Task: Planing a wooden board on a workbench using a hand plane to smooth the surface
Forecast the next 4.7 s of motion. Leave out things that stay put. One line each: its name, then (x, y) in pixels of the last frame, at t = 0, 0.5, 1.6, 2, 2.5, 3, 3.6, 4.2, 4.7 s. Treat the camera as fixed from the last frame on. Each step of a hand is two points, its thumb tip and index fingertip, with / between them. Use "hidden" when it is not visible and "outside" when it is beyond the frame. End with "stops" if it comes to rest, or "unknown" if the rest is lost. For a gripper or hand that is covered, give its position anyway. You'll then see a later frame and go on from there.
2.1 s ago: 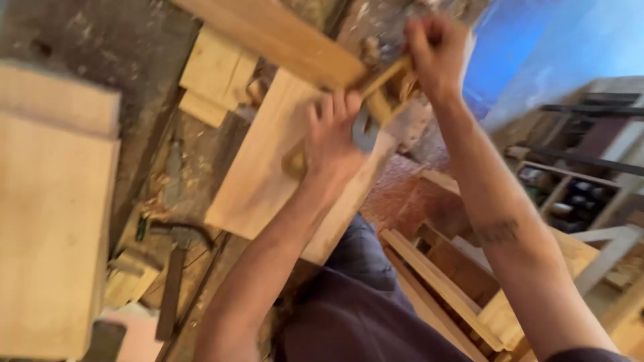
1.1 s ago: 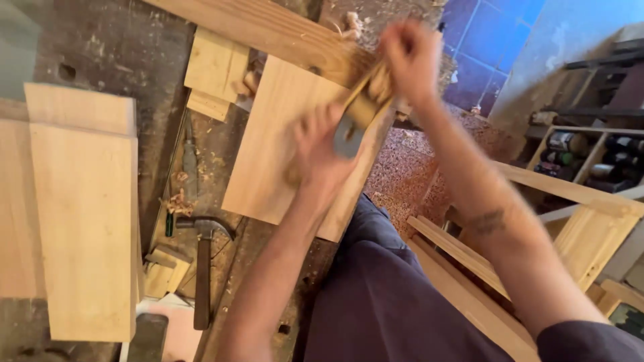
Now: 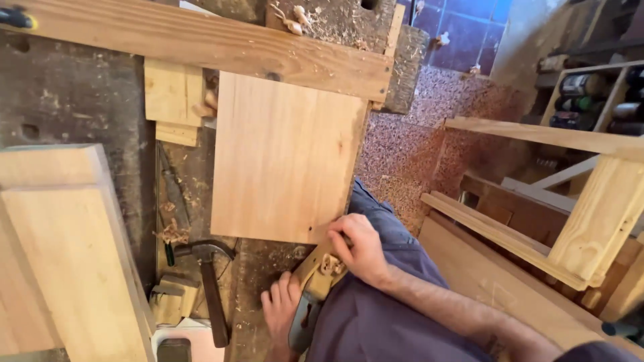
wooden hand plane: (312, 292) (336, 187) (352, 158) (336, 148) (334, 324) outside outside (378, 340) (384, 358)
left hand: (297, 281)/(297, 269) (342, 200)/(318, 188) (358, 168)/(330, 152) (346, 156)/(320, 136) (343, 335)/(323, 331) outside outside/(355, 357) (385, 351)/(364, 342) (385, 354)/(376, 340)
right hand: (335, 225)/(336, 227) (358, 107)/(359, 118) (368, 51)/(368, 53) (356, 123)/(352, 98) (464, 212)/(456, 209) (377, 359)/(368, 352) (379, 340)/(379, 330) (427, 288)/(425, 279) (406, 312)/(401, 309)

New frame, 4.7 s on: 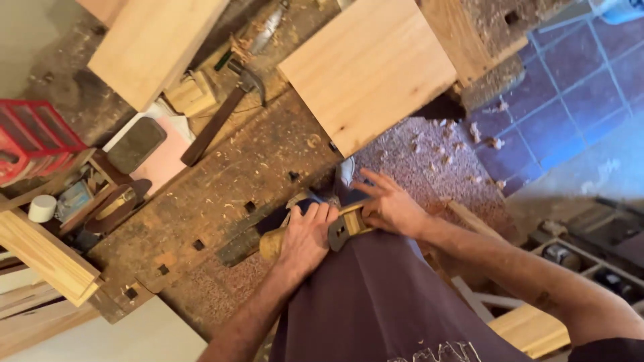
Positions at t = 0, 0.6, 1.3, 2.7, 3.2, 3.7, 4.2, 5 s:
wooden hand plane: (328, 227) (320, 230) (284, 243) (306, 212) (309, 210) (301, 202) (296, 156) (488, 23)
square pale wooden board: (367, 70) (367, 70) (367, 70) (367, 70) (363, 63) (357, 55) stops
left hand: (331, 225)/(333, 212) (322, 231)/(323, 218) (288, 246)/(286, 234) (304, 221)/(301, 207) (308, 223)/(302, 202) (309, 209)/(296, 189) (296, 168)/(287, 143) (475, 27)/(481, 14)
right hand: (365, 219)/(364, 214) (355, 229)/(351, 220) (343, 230)/(344, 222) (388, 165)/(384, 166) (367, 126)/(398, 82) (372, 116)/(386, 90) (334, 112)/(337, 119) outside

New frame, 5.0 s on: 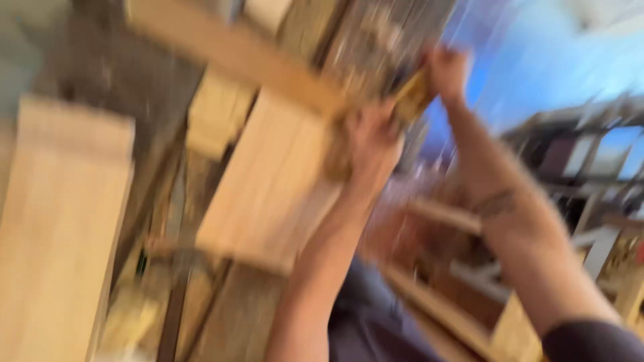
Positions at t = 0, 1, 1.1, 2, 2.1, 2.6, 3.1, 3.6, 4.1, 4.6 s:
wooden hand plane: (392, 113) outside outside outside outside outside outside outside outside (292, 343)
left hand: (388, 129)/(387, 117) outside outside outside outside outside outside/(330, 361) outside outside (298, 351)/(275, 337)
right hand: (426, 50)/(422, 66) (375, 346)/(380, 344) (376, 352)/(380, 351) outside/(350, 349) outside/(353, 352) (369, 354)/(369, 345) (364, 359)/(364, 352) (363, 350)/(363, 347) (438, 251)/(455, 233) (304, 276)/(301, 275)

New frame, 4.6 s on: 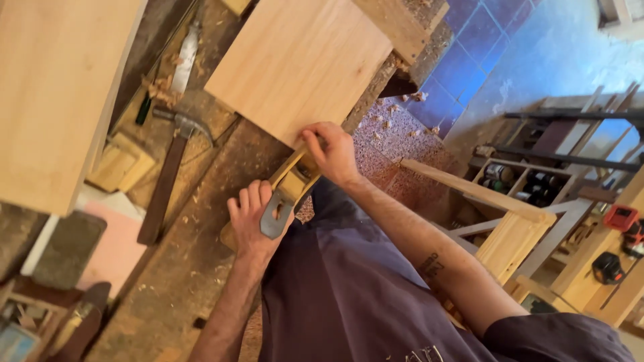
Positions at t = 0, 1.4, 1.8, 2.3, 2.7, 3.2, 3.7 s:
wooden hand plane: (283, 194) (399, 2) (341, 72) (302, 176) (279, 265) (276, 284) (298, 266)
left hand: (287, 205)/(267, 186) (406, 12)/outside (351, 88)/(331, 74) (312, 188)/(295, 176) (282, 262)/(278, 259) (277, 279)/(273, 276) (295, 260)/(294, 256)
right hand: (305, 132)/(303, 133) outside (390, 9)/(389, 9) (353, 156)/(333, 133) (308, 222)/(304, 213) (301, 239)/(300, 233) (325, 221)/(328, 217)

